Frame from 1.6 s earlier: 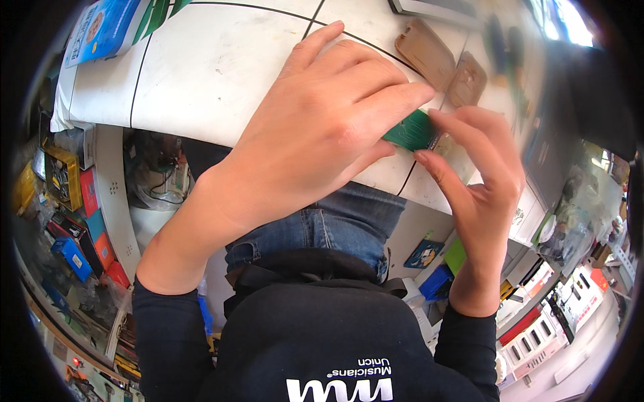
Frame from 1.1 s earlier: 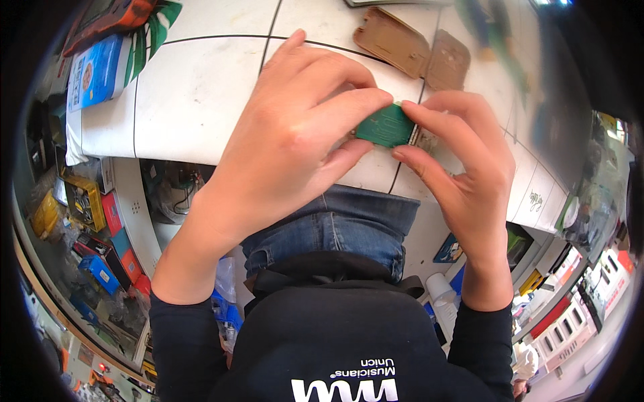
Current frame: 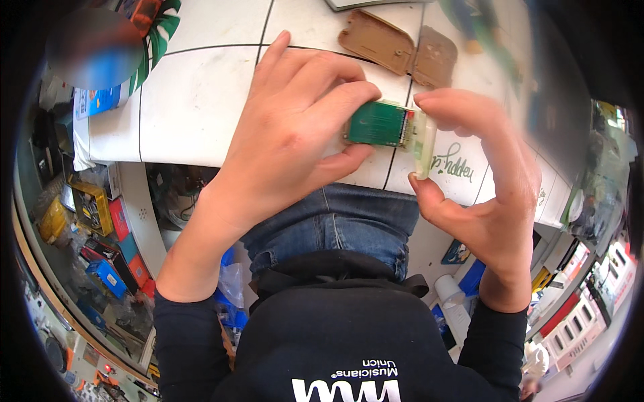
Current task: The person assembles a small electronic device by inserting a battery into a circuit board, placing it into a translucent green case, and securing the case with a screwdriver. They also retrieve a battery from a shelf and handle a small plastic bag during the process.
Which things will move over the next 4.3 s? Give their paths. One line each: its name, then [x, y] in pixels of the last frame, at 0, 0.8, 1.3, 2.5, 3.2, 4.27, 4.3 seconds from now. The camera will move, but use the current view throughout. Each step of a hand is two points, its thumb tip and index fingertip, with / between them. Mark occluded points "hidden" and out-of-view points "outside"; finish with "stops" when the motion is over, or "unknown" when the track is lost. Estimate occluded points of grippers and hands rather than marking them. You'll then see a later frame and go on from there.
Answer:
translucent green case half with button holes: [382, 126] [380, 131] [385, 149] [475, 99] [461, 138] [465, 125] [465, 125]
translucent green case back half: [424, 144] [384, 126] [387, 139] [481, 94] [465, 123] [460, 112] [460, 112]
left hand: [343, 140]/[372, 95] [352, 153]/[367, 94] [346, 139]/[365, 125] [498, 120]/[489, 91] [492, 167]/[500, 102] [470, 133]/[472, 105] [471, 132]/[473, 106]
right hand: [437, 170]/[434, 106] [409, 156]/[415, 107] [413, 159]/[416, 130] [491, 156]/[494, 129] [459, 167]/[482, 137] [455, 172]/[455, 143] [455, 172]/[455, 143]

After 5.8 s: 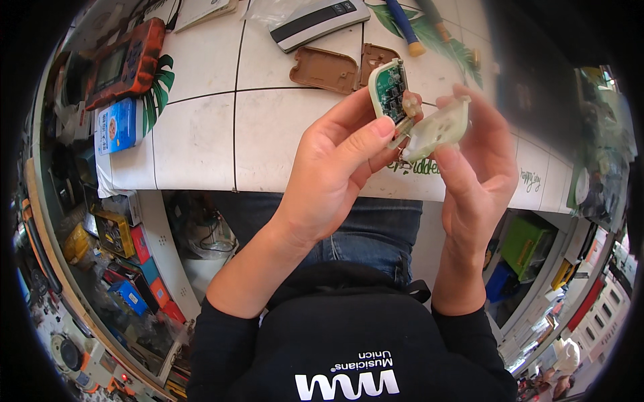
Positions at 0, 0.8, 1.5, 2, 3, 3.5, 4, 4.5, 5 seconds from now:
green circuit board: [390, 92] [379, 90] [405, 91] [416, 95] [419, 102] [433, 94] [435, 102] [458, 101] [440, 108]
translucent green case half with button holes: [438, 130] [417, 156] [426, 154] [429, 156] [417, 165] [414, 153] [420, 153] [411, 159] [411, 159]
translucent green case back half: [385, 98] [377, 94] [404, 97] [414, 98] [418, 107] [429, 91] [433, 92] [413, 96] [424, 84]
small cylindrical battery: hidden [395, 113] [409, 114] [418, 118] [409, 123] [420, 121] [431, 119] [442, 117] [413, 108]
left hand: [392, 125]/[399, 83] [383, 107]/[402, 85] [387, 88]/[419, 82] [401, 97]/[428, 89] [400, 88]/[422, 84] [423, 104]/[433, 79] [428, 108]/[426, 55] [398, 97]/[410, 62] [418, 118]/[406, 58]
right hand: [433, 149]/[462, 86] [441, 169]/[440, 159] [455, 129]/[465, 118] [433, 101]/[440, 93] [444, 99]/[452, 80] [433, 102]/[452, 79] [445, 106]/[459, 90] [491, 103]/[488, 86] [452, 120]/[449, 85]

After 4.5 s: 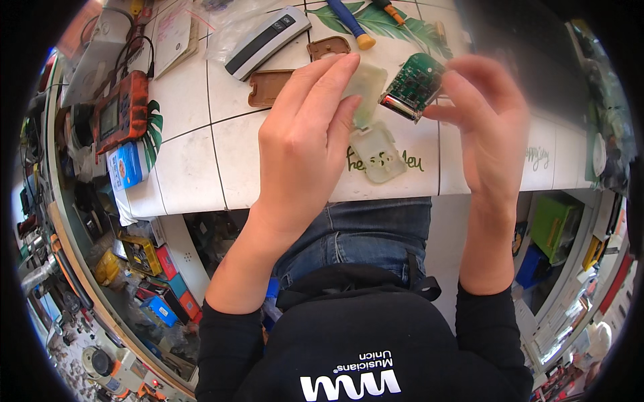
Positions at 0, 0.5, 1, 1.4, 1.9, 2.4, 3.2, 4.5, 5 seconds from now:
green circuit board: [415, 85] [386, 100] [426, 96] [399, 107] [389, 115] [384, 111] [388, 110] [398, 122] [398, 114]
small cylindrical battery: [401, 108] [357, 108] [322, 96] [335, 100] [327, 87] [327, 101] [346, 109] [364, 128] [366, 117]
left hand: [352, 97]/[353, 59] [362, 118]/[337, 59] [319, 101]/[310, 57] [335, 123]/[326, 81] [323, 128]/[314, 84] [328, 123]/[310, 53] [347, 133]/[315, 54] [365, 148]/[346, 75] [369, 133]/[349, 71]
right hand: [451, 79]/[448, 60] [397, 111]/[395, 72] [441, 94]/[429, 77] [418, 98]/[402, 86] [402, 111]/[396, 90] [393, 106]/[391, 84] [399, 116]/[399, 89] [411, 125]/[402, 100] [411, 117]/[400, 95]

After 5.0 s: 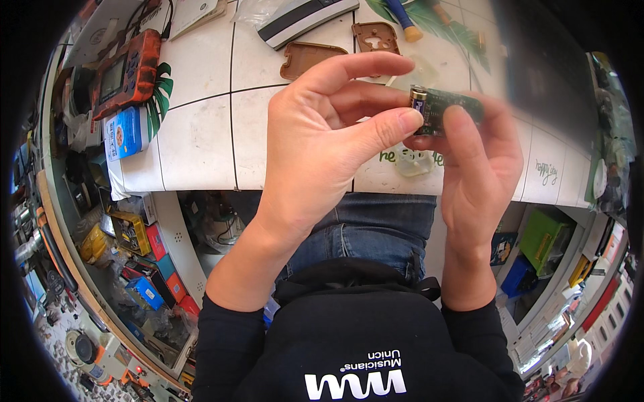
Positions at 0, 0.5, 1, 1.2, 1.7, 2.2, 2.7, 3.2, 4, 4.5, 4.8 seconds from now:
green circuit board: [445, 111] [430, 93] [429, 122] [433, 120] [432, 207] [477, 221] [519, 169] [505, 155] [522, 165] [523, 155] [525, 154]
translucent green case half with button holes: [415, 158] [415, 158] [415, 158] [415, 158] [415, 158] [415, 158] [415, 158] [406, 159] [413, 158] [441, 139] [441, 139]
translucent green case back half: [419, 76] [419, 76] [419, 76] [419, 76] [419, 76] [419, 76] [426, 92] [371, 102] [377, 153] [379, 178] [379, 178]
small cylindrical battery: [418, 108] [402, 109] [408, 147] [412, 147] [438, 192] [454, 228] [503, 176] [491, 169] hidden hidden hidden
left hand: [421, 125]/[404, 59] [415, 134]/[398, 70] [421, 165]/[376, 112] [424, 165]/[381, 114] [408, 227]/[402, 181] [393, 196]/[388, 155] [397, 88]/[383, 82] [358, 124]/[347, 68] [395, 180]/[410, 135] [464, 100]/[464, 89] [468, 108]/[467, 97]
right hand: [459, 116]/[448, 92] [456, 105]/[442, 77] [437, 120]/[434, 96] [445, 118]/[437, 97] [435, 223]/[435, 198] [473, 261]/[461, 178] [535, 190]/[502, 131] [526, 168]/[491, 118] [527, 169]/[515, 134] [529, 161]/[517, 132] [532, 160]/[519, 132]

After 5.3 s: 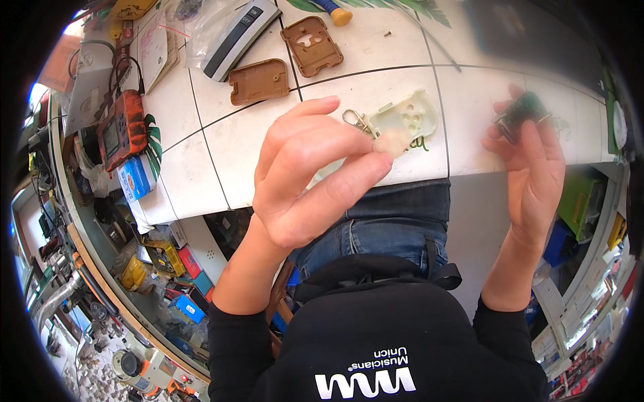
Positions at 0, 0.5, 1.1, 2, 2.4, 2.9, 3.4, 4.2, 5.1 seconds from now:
green circuit board: [519, 116] [516, 115] [517, 116] [517, 117] [513, 114] [460, 92] [461, 90] [461, 90] [482, 108]
translucent green case half with button holes: [408, 119] [408, 119] [408, 119] [408, 119] [408, 119] [407, 121] [416, 112] [385, 103] [393, 103]
translucent green case back half: hidden hidden hidden hidden hidden hidden hidden [360, 162] [422, 159]
tan rubber button pad: [392, 142] [406, 136] [420, 131] [416, 130] [415, 132] [410, 118] [413, 118] [386, 97] [379, 97]
left hand: [370, 162]/[380, 153] [389, 136]/[406, 127] [389, 144]/[403, 122] [395, 158]/[411, 130] [391, 155]/[408, 115] [385, 121]/[380, 94] [400, 104]/[387, 88] [371, 192]/[341, 127] [357, 113]/[383, 73]

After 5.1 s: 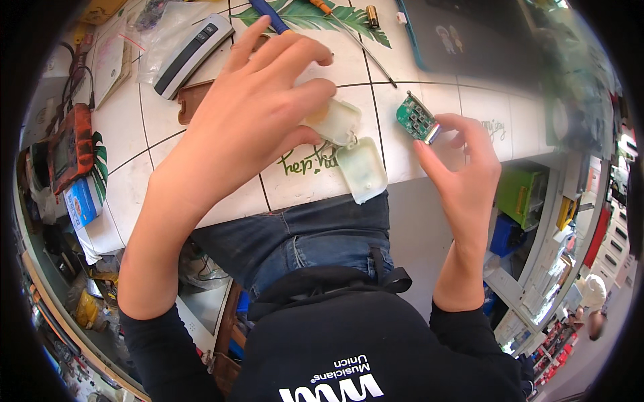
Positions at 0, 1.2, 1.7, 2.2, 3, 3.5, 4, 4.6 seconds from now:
green circuit board: [417, 119] [329, 234] [317, 226] [319, 218] [325, 112] [323, 111] [321, 115] [303, 138]
translucent green case half with button holes: [332, 120] [331, 108] [331, 108] [331, 108] [331, 108] [331, 112] [330, 121] [314, 141]
translucent green case back half: [361, 170] [353, 168] [353, 168] [353, 168] [353, 168] [352, 166] [367, 155] [381, 146]
small cylindrical battery: [432, 134] [350, 253] [338, 247] [339, 240] [350, 121] [346, 118] [341, 121] [327, 136]
tan rubber button pad: [320, 114] [281, 123] [281, 123] [281, 123] hidden hidden hidden hidden
left hand: [298, 130]/[324, 91] [294, 265]/[302, 180] [292, 201]/[299, 178] [283, 182]/[295, 143] [283, 133]/[289, 83] [302, 125]/[303, 91] [300, 129]/[310, 86] [280, 157]/[280, 121]
right hand: [422, 145]/[439, 122] [366, 212]/[319, 249] [356, 206]/[312, 232] [358, 207]/[310, 216] [346, 136]/[344, 94] [347, 134]/[352, 97] [348, 146]/[355, 101] [383, 167]/[388, 123]

